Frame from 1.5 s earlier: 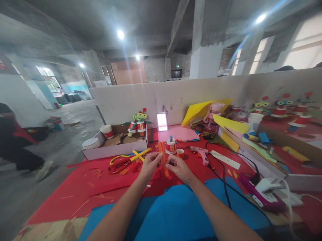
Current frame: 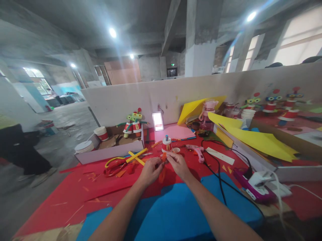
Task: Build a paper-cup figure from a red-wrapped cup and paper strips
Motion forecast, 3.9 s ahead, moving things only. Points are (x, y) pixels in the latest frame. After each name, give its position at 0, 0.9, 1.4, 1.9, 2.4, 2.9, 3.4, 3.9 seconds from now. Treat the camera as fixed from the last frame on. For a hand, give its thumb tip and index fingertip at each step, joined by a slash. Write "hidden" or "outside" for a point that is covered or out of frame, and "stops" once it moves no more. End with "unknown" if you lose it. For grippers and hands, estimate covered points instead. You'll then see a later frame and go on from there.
orange paper strip: (163, 169) (163, 170) (169, 155) (156, 149) (152, 151) (153, 152) (153, 151) (163, 161)
left hand: (164, 163)/(159, 170) (167, 164)/(165, 171) (164, 163)/(161, 169) (147, 149)/(145, 145) (162, 157)/(160, 163) (163, 158)/(160, 163) (162, 157)/(158, 164) (166, 163)/(162, 169)
right hand: (166, 155)/(160, 157) (163, 159)/(163, 162) (177, 146)/(179, 148) (167, 156)/(168, 158) (163, 155)/(161, 163) (164, 157)/(162, 163) (161, 161)/(162, 163) (162, 160)/(157, 157)

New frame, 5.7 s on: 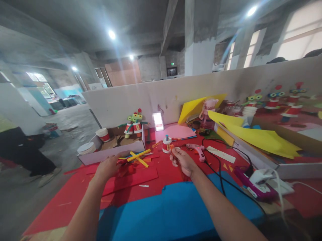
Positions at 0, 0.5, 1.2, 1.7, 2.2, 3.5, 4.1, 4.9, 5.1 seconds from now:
orange paper strip: (179, 163) (175, 167) (179, 159) (178, 154) (172, 148) (150, 153) (153, 153) (160, 157) (162, 157)
left hand: (121, 163)/(123, 156) (163, 151)/(164, 148) (173, 161)/(174, 170) (180, 165)/(175, 177) (165, 153)/(165, 160) (161, 153)/(161, 155) (157, 151)/(154, 156) (166, 156)/(162, 164) (166, 156)/(163, 158)
right hand: (172, 150)/(169, 153) (169, 154)/(168, 160) (178, 145)/(178, 147) (178, 145)/(177, 147) (170, 151)/(169, 158) (165, 155)/(165, 156) (167, 156)/(165, 158) (168, 160)/(163, 150) (167, 158)/(162, 153)

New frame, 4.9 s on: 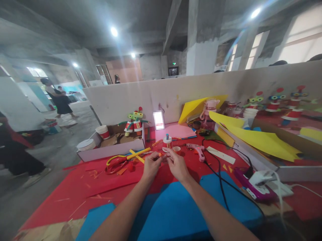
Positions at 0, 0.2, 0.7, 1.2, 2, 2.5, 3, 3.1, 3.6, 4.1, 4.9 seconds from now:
orange paper strip: (159, 156) (161, 156) (164, 156) (160, 160) (159, 161) (160, 160) (169, 152) (179, 162) (182, 159) (183, 161) (181, 162)
red and yellow scissors: (118, 163) (118, 163) (118, 163) (118, 163) (118, 162) (111, 151) (102, 137) (116, 135) (164, 167) (165, 172) (163, 170)
left hand: (166, 155)/(161, 162) (165, 155)/(163, 157) (133, 147)/(133, 149) (120, 160)/(120, 162) (115, 167)/(122, 160) unknown
right hand: (167, 158)/(162, 149) (167, 157)/(162, 152) (165, 156)/(163, 158) (160, 160)/(160, 164) (160, 161)/(161, 165) (160, 160)/(162, 164) (170, 149)/(169, 153) (174, 147)/(173, 150) (178, 143)/(177, 148) (178, 143)/(178, 149) (173, 147)/(174, 152)

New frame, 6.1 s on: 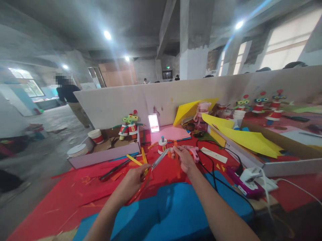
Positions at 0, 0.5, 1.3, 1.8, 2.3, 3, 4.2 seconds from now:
orange paper strip: (178, 159) (174, 167) (173, 170) (173, 176) (161, 174) (122, 165) (121, 165)
orange paper strip: hidden (173, 169) (171, 171) (170, 177) (158, 174) (122, 165) (121, 166)
red and yellow scissors: (148, 171) (136, 183) (120, 160) (118, 162) (110, 168) stops
left hand: (152, 178)/(154, 174) (134, 189)/(140, 183) (116, 163)/(124, 157) (115, 164)/(122, 158) (153, 162)/(153, 164) (121, 160)/(119, 160) (134, 138)/(133, 138)
right hand: (173, 147)/(174, 150) (168, 153)/(166, 156) (164, 155)/(163, 160) (161, 160)/(163, 164) (162, 160)/(162, 162) (158, 161)/(161, 165) (158, 162)/(159, 166)

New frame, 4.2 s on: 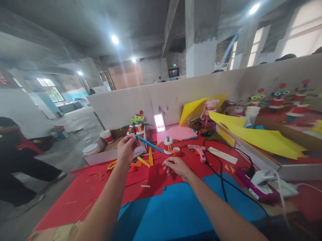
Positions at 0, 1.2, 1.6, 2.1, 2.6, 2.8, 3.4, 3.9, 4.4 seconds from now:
blue paper strip: (149, 144) (168, 172) (161, 162) (164, 160) (169, 166) (170, 163) (169, 162) (171, 163) (172, 163)
yellow paper strip: (143, 162) (143, 162) (143, 162) (143, 162) (143, 163) (142, 156) (163, 167) (166, 167) (167, 168)
left hand: (138, 138)/(137, 138) (164, 160)/(160, 163) (164, 160)/(162, 163) (134, 157)/(136, 159) (142, 162)/(145, 162) (142, 157)/(144, 159) (160, 158)/(159, 164) (150, 159)/(146, 163) (150, 157)/(149, 161)

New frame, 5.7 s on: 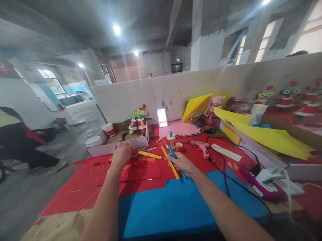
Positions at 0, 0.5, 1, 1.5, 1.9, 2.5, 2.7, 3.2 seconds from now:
orange paper strip: hidden (136, 145) (159, 155) (157, 142) (160, 167) (162, 171) (165, 176) (164, 177)
blue paper strip: (175, 158) (174, 159) (176, 158) (178, 157) (179, 158) (184, 164) stops
yellow paper strip: (171, 163) (170, 163) (152, 161) (134, 159) stops
pink hot glue gun: (202, 147) (202, 147) (202, 147) (202, 147) (202, 147) (202, 147) (201, 146) (205, 141)
left hand: (131, 151)/(133, 152) (137, 148)/(138, 148) (161, 151)/(158, 156) (157, 142)/(157, 145) (164, 149)/(167, 154) (170, 156)/(169, 160) (174, 160)/(173, 164) (173, 160)/(171, 163)

